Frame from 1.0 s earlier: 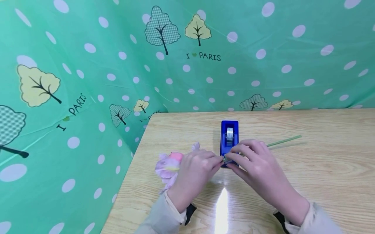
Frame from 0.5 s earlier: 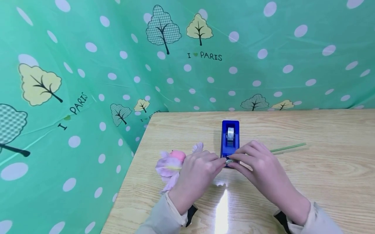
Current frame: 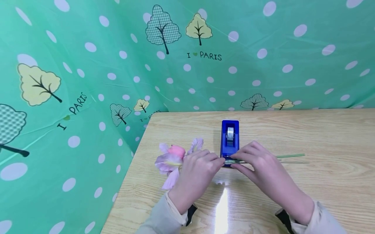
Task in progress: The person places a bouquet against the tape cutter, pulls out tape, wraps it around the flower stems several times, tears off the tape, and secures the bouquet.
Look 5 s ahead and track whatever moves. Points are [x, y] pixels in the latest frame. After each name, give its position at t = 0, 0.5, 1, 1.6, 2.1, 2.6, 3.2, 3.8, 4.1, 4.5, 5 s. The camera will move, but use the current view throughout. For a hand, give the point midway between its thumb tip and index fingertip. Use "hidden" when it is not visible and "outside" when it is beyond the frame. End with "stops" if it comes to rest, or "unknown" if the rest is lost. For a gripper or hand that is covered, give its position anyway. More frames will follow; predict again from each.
pink and purple flower bouquet: [203, 162] [203, 159] [204, 157] [205, 149] [213, 139] [223, 138] [237, 131] [268, 130] [285, 132] [302, 130] [309, 133]
left hand: [220, 163] [219, 163] [220, 162] [218, 161] [224, 156] [223, 147] [238, 137] [271, 136] [289, 137] [306, 136] [314, 139]
right hand: [230, 164] [230, 167] [230, 169] [229, 173] [228, 171] [231, 163] [237, 162] [264, 162] [279, 162] [295, 162] [308, 167]

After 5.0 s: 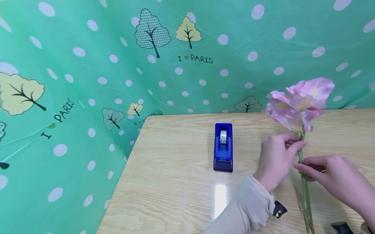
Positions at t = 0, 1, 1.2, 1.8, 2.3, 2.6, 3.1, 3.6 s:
pink and purple flower bouquet: [301, 136] [302, 148] [300, 149] stops
left hand: [306, 143] [306, 153] [304, 154] [302, 156] [302, 156] [302, 157] [299, 157] [299, 145]

